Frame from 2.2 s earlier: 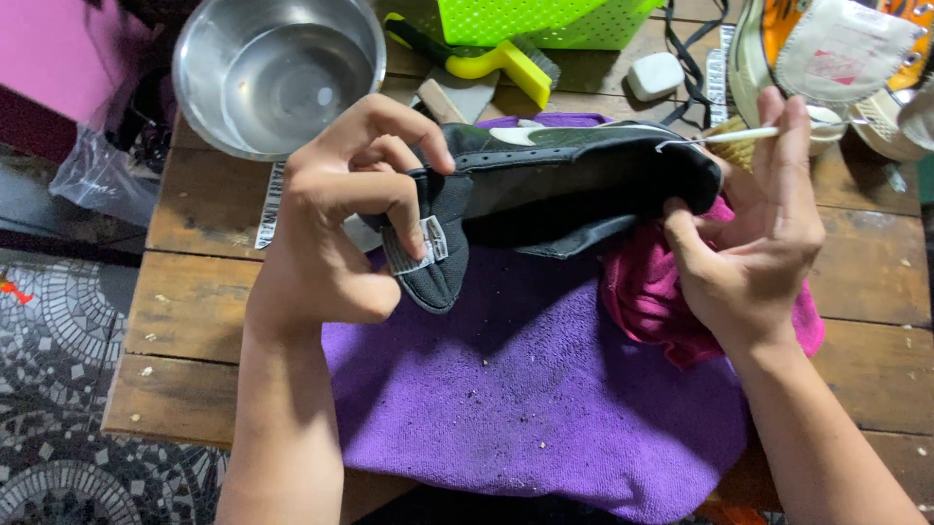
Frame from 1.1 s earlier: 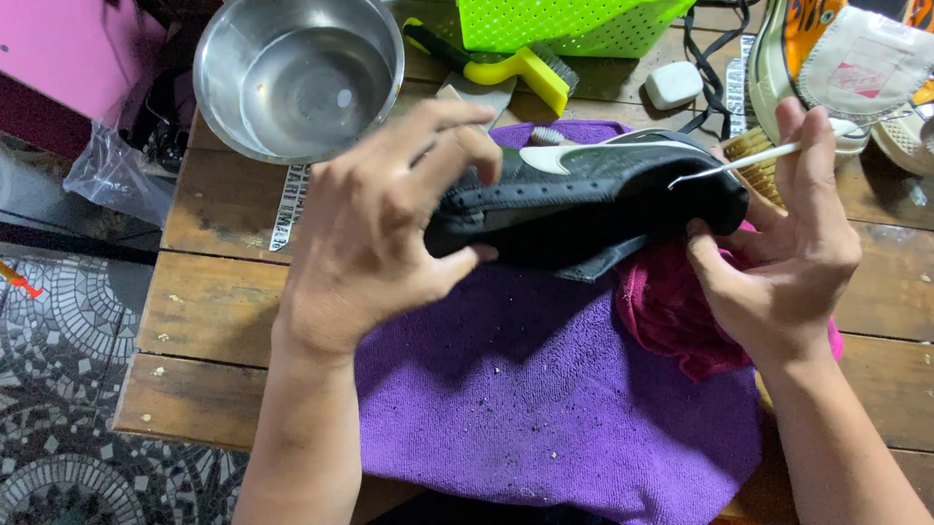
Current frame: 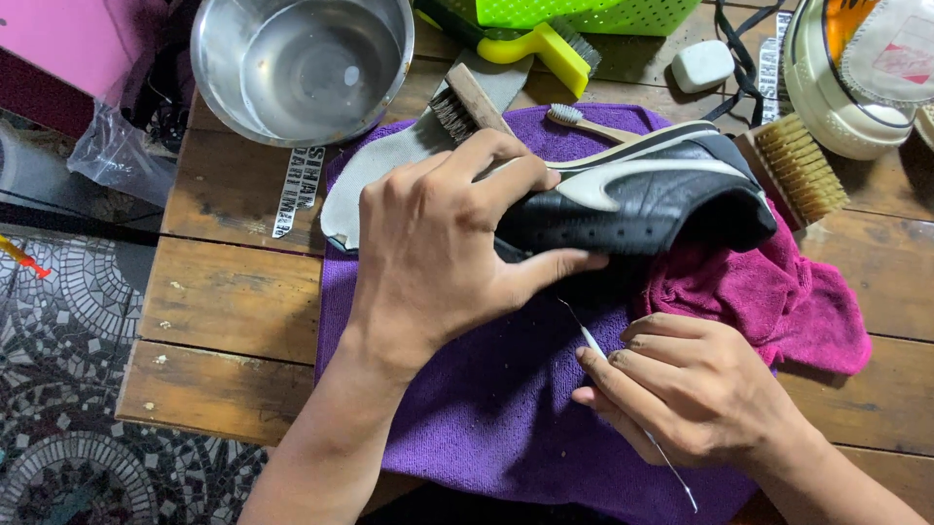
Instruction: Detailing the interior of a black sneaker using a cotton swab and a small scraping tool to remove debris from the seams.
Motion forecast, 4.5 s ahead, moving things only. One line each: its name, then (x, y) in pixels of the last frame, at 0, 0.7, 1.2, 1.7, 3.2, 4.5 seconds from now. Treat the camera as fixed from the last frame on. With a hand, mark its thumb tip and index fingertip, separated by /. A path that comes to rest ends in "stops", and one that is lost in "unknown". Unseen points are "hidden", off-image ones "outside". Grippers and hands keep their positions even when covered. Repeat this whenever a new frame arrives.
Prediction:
black sneaker with white swoosh: (606, 204) (618, 200) (607, 197) (602, 202) (583, 233) (586, 233)
thin metal scraping pick: (620, 391) (626, 386) (622, 386) (634, 393) (612, 428) (642, 411)
left hand: (607, 259)/(546, 192) (563, 189)/(582, 221) (543, 262)/(582, 207) (580, 245)/(609, 240) (571, 278)/(588, 273) (579, 280)/(581, 275)
right hand: (573, 391)/(576, 360) (581, 388)/(577, 355) (579, 386)/(577, 356) (582, 381)/(583, 364) (602, 398)/(593, 395) (635, 383)/(620, 381)

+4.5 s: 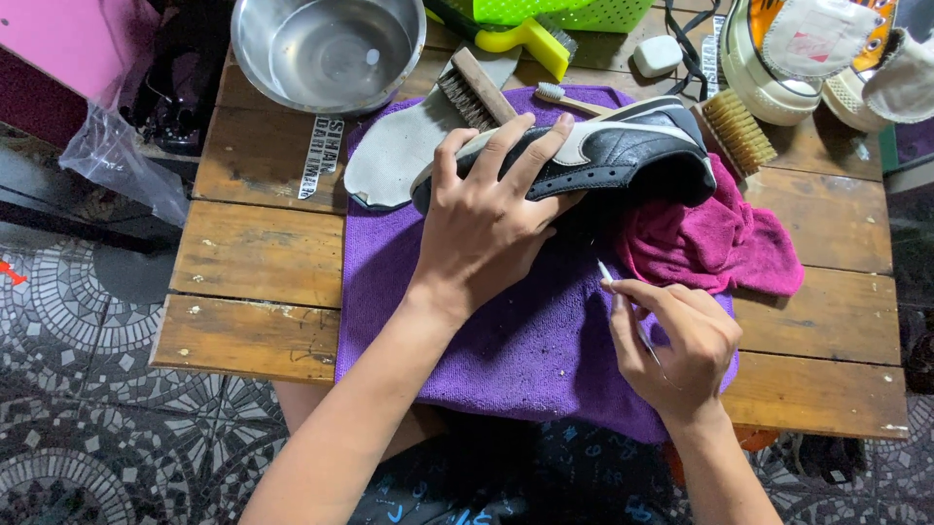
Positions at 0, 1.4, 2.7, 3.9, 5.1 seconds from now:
thin metal scraping pick: (628, 309) (601, 304) (599, 314) (589, 292) (683, 306)
left hand: (573, 197)/(574, 199) (534, 230)/(581, 196) (529, 232)/(586, 196) (541, 228)/(590, 184) (521, 221)/(563, 193)
right hand: (620, 288)/(608, 288) (591, 285)/(585, 283) (591, 295)/(585, 289) (575, 274)/(581, 277) (673, 323)/(692, 321)

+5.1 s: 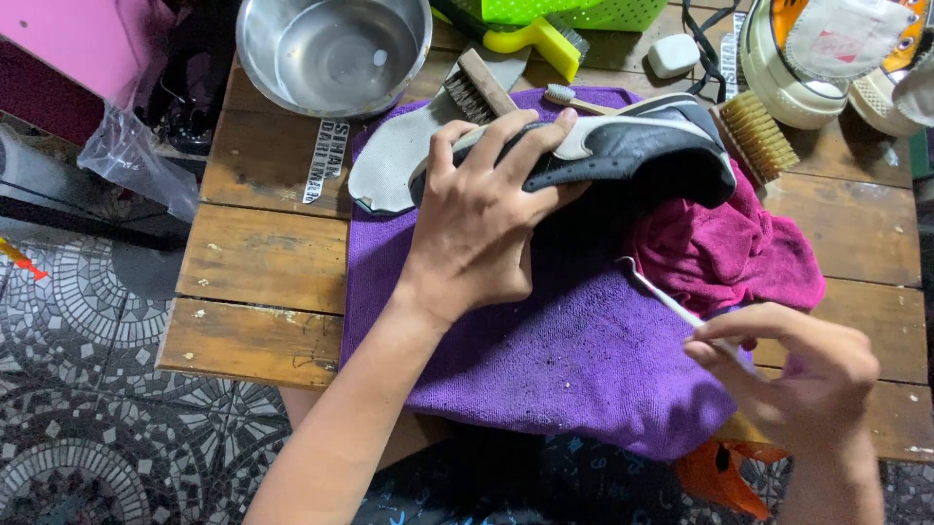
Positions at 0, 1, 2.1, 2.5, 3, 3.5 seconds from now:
black sneaker with white swoosh: (584, 155) (504, 13) (573, 71) (606, 70) (600, 105) (575, 73)
thin metal scraping pick: (695, 321) (610, 279) stops
wooden brush with dark bristles: (479, 88) hidden (730, 85) (783, 109) (691, 131) (615, 221)
left hand: (526, 231)/(569, 203) (452, 56)/outside (486, 116)/outside (535, 135)/(573, 36) (531, 175)/(559, 135) (509, 137)/(526, 93)
right hand: (683, 340)/(703, 339) (742, 156)/(720, 154) (738, 132)/(730, 79) (838, 66)/(726, 69) (650, 193)/(690, 84) (714, 98)/(750, 95)

